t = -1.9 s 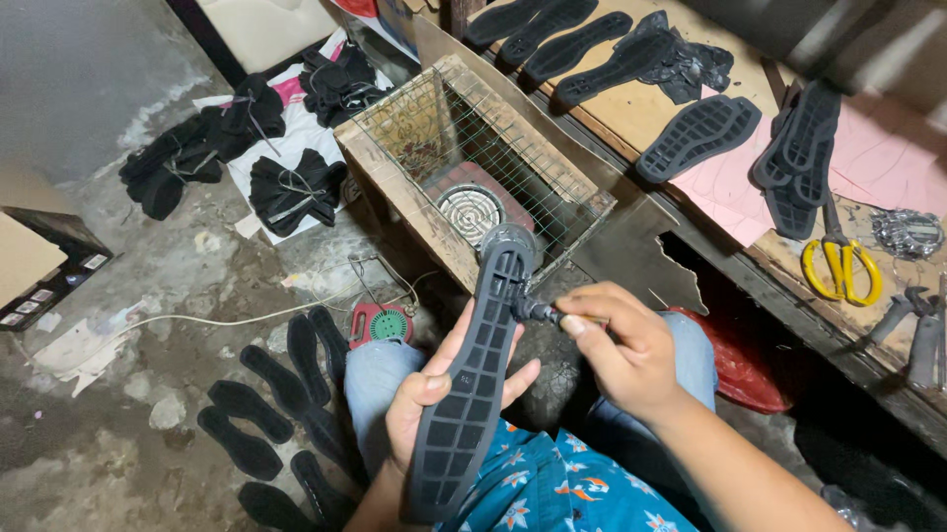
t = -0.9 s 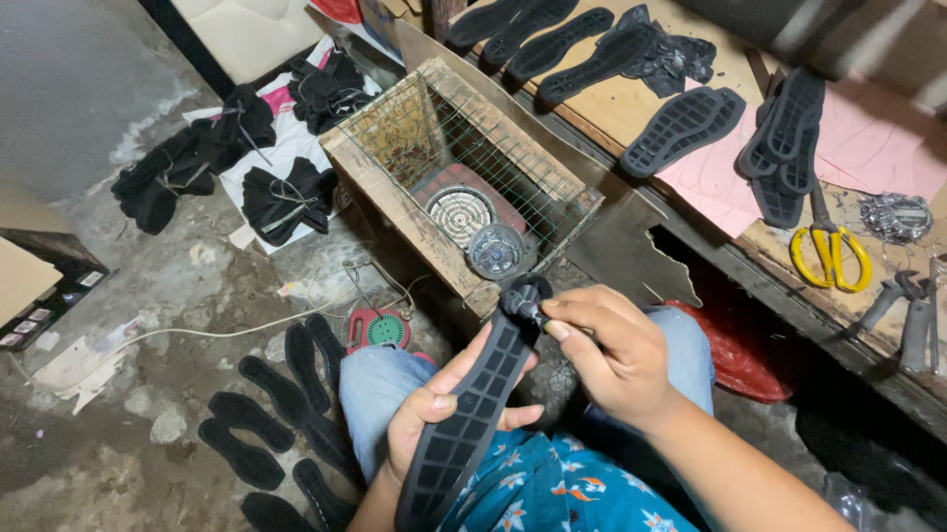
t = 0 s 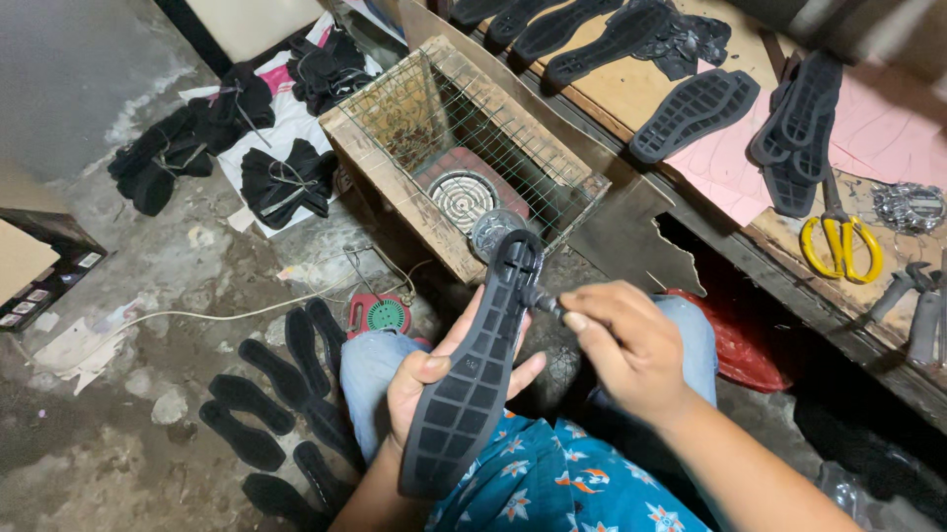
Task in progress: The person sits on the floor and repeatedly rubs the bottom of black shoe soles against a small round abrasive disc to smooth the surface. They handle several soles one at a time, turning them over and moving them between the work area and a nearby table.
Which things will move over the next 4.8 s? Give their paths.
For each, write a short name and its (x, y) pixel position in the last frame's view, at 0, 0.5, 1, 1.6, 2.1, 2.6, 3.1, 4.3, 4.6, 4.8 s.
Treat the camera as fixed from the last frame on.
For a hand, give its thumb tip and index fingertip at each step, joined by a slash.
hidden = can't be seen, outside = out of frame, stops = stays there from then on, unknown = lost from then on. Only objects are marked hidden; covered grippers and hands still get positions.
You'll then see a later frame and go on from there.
black rubber shoe sole: (473, 366) (434, 376) (426, 366) (453, 320) (471, 292) (498, 258) (520, 272) (527, 326) (522, 347) (516, 357)
small cloth-tipped applicator brush: (552, 306) (539, 237) (516, 234) (534, 292) (532, 339) (538, 349) (527, 385) (555, 304) (565, 297) (547, 336)
left hand: (435, 366)/(499, 285) (398, 365)/(450, 309) (392, 379)/(427, 294) (410, 336)/(459, 246) (424, 311)/(476, 220) (451, 273)/(499, 182) (483, 255)/(529, 195) (435, 289)/(539, 257) (446, 308)/(540, 269) (444, 321)/(540, 279)
right hand: (571, 329)/(565, 314) (556, 241)/(551, 233) (522, 240)/(522, 228) (563, 292)/(547, 280) (560, 332)/(545, 322) (567, 363)/(553, 348) (557, 395)/(546, 377) (571, 336)/(565, 318) (583, 325)/(577, 307) (580, 348)/(574, 327)

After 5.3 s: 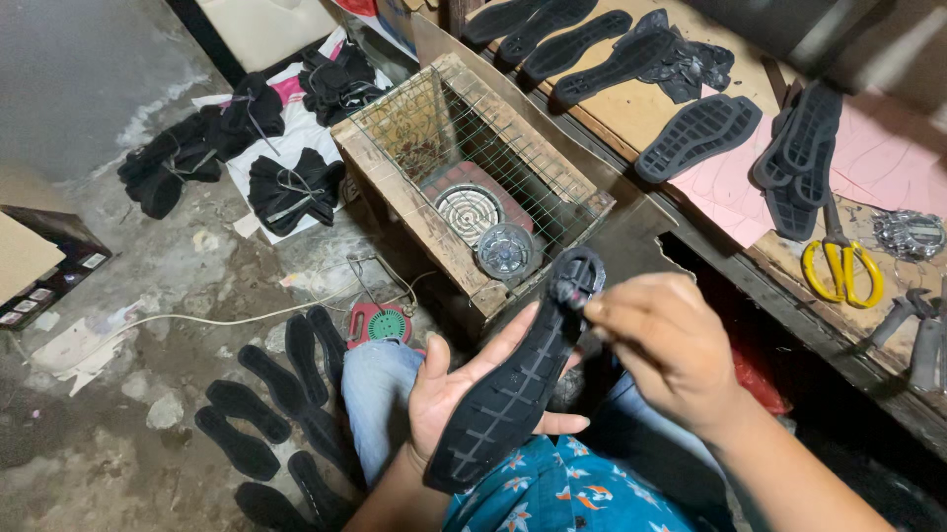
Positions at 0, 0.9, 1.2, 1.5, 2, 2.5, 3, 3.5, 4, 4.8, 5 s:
black rubber shoe sole: (518, 375) (511, 386) (506, 381) (507, 375) (518, 340) (533, 297) (537, 280) (508, 259) (504, 265) (511, 328) (500, 351)
small cloth-tipped applicator brush: (582, 300) (622, 279) (604, 327) (581, 335) (528, 401) (559, 331) (524, 354) (545, 369) (534, 386) (586, 316) (594, 315)
left hand: (424, 332)/(547, 307) (458, 403)/(539, 329) (452, 396)/(529, 319) (453, 394)/(531, 314) (460, 332)/(535, 274) (475, 273)/(542, 222) (487, 252)/(546, 210) (441, 232)/(503, 185) (431, 241)/(501, 186) (451, 300)/(517, 259) (470, 327)/(513, 278)
right hand: (604, 333)/(596, 309) (650, 294)/(646, 278) (634, 334)/(630, 318) (613, 358)/(605, 338) (559, 408)/(548, 387) (569, 372)/(563, 351) (555, 380)/(546, 357) (571, 399)/(563, 377) (578, 393)/(569, 373) (618, 329)/(607, 310) (636, 325)/(623, 304)

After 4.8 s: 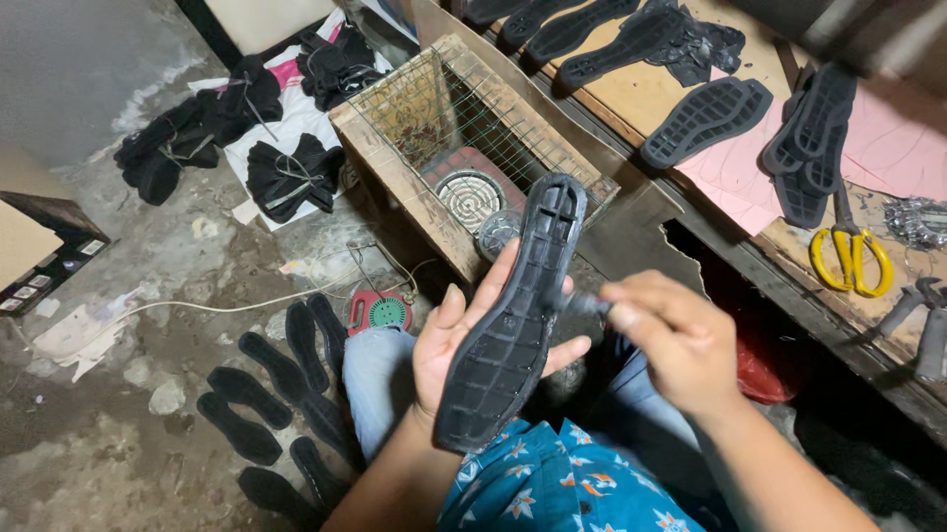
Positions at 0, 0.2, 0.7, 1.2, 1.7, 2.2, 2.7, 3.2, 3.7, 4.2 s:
black rubber shoe sole: (512, 316) (501, 340) (493, 362) (499, 367) (510, 324) (499, 340) (436, 364) (442, 370) (481, 370) (522, 384)
small cloth-tipped applicator brush: (589, 304) (598, 303) (612, 287) (581, 305) (550, 345) (587, 276) (571, 235) (561, 239) stops
left hand: (451, 287)/(519, 246) (470, 315)/(515, 266) (449, 345)/(509, 290) (457, 345)/(523, 294) (456, 297)/(526, 247) (448, 300)/(514, 257) (375, 338)/(441, 285) (382, 342)/(450, 293) (428, 333)/(503, 295) (452, 324)/(521, 354)
right hand: (621, 317)/(611, 298) (640, 314)/(627, 292) (654, 302)/(643, 282) (620, 314)/(613, 293) (566, 356)/(560, 339) (609, 292)/(601, 279) (583, 240)/(581, 238) (571, 247)/(577, 240) (595, 269)/(566, 272) (611, 356)/(589, 282)

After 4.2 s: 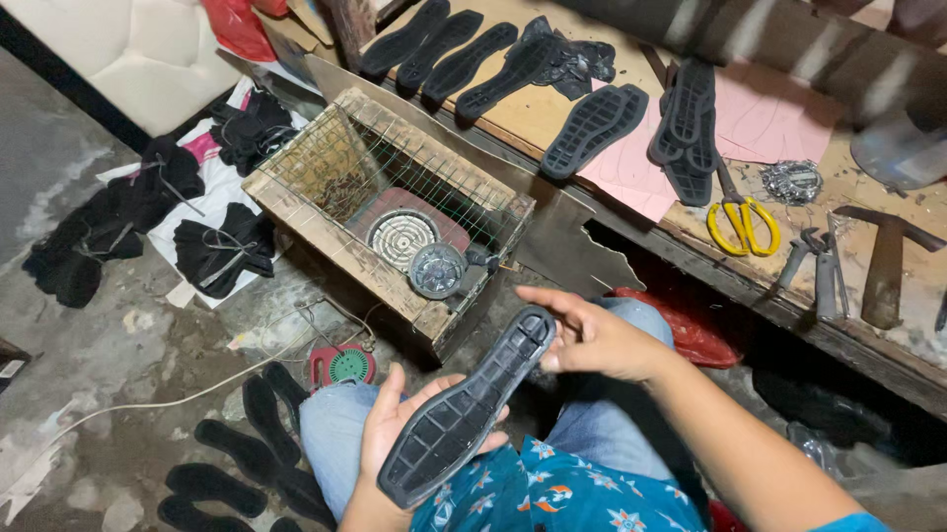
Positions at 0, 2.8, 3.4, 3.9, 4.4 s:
black rubber shoe sole: (471, 409) (635, 72) (658, 67) (742, 207) (839, 227)
left hand: (393, 366)/(464, 381) (257, 416)/(224, 423) (302, 377)/(253, 379) unknown
right hand: (547, 362)/(517, 297) (706, 86)/(694, 102) (703, 87)/(699, 79) (783, 257)/(814, 230) (884, 281)/(898, 258)

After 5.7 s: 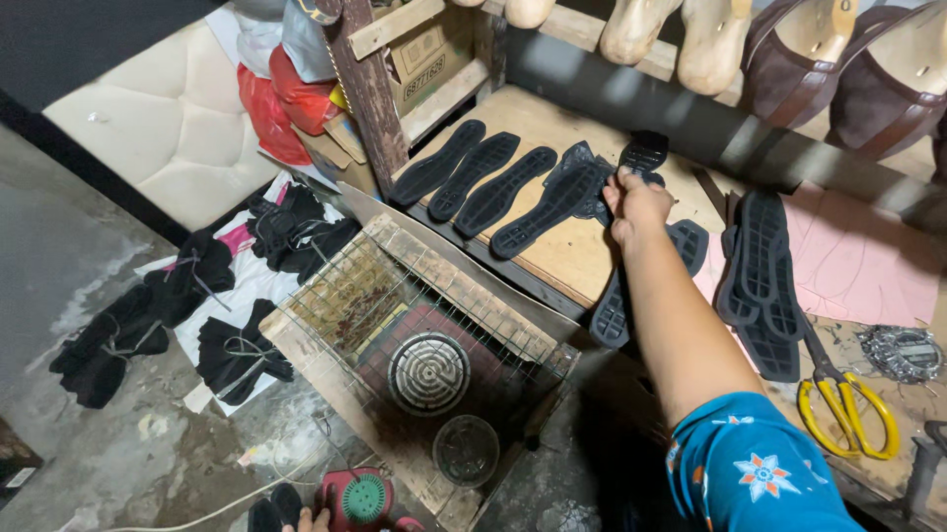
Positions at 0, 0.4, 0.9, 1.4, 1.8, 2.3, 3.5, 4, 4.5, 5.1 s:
small cloth-tipped applicator brush: (536, 429) (536, 429) (536, 429) (536, 429) (536, 429) (534, 404) outside outside outside (537, 458)
black rubber shoe sole: (681, 251) (681, 251) (661, 270) (585, 460) outside outside outside outside outside outside
left hand: (338, 485)/(306, 460) (346, 495)/(317, 468) (350, 521)/(320, 493) outside/(325, 529) outside outside outside outside outside outside
right hand: (622, 159)/(644, 167) (590, 241)/(607, 227) (605, 301)/(624, 269) (635, 484)/(595, 407) (543, 518)/(526, 471) (542, 411)/(544, 404) outside outside outside (555, 480)/(544, 451)

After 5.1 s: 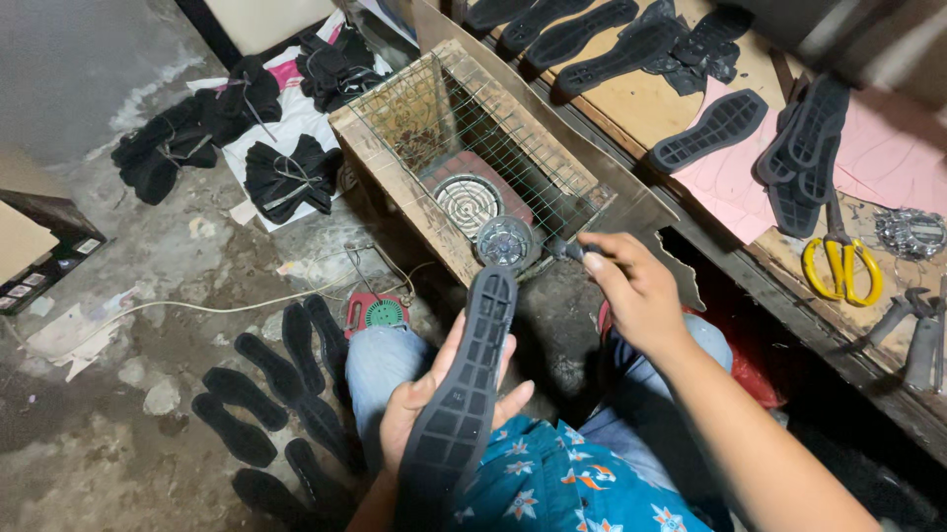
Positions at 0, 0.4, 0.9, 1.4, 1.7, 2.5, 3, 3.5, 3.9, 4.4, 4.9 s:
small cloth-tipped applicator brush: (574, 251) (519, 239) (519, 239) (537, 274) (523, 311) (561, 288) (532, 358) (561, 339) (574, 310) (539, 366) (551, 349)
black rubber shoe sole: (462, 402) (439, 399) (445, 397) (473, 392) (476, 395) (478, 398) (478, 374) (485, 321) (511, 301) (523, 260) (528, 254)
left hand: (437, 380)/(475, 310) (413, 385)/(449, 311) (422, 366)/(452, 304) (453, 370)/(490, 297) (461, 380)/(494, 303) (461, 388)/(497, 311) (455, 361)/(501, 281) (436, 305)/(506, 252) (461, 306)/(523, 228) (477, 264)/(530, 184) (486, 245)/(527, 174)
right hand: (586, 270)/(580, 250) (520, 240)/(526, 230) (522, 238)/(526, 227) (556, 287)/(543, 265) (546, 327)/(535, 301) (579, 309)/(575, 287) (558, 362)/(549, 338) (587, 358)/(571, 330) (594, 335)/(579, 311) (571, 383)/(562, 354) (569, 389)/(561, 362)

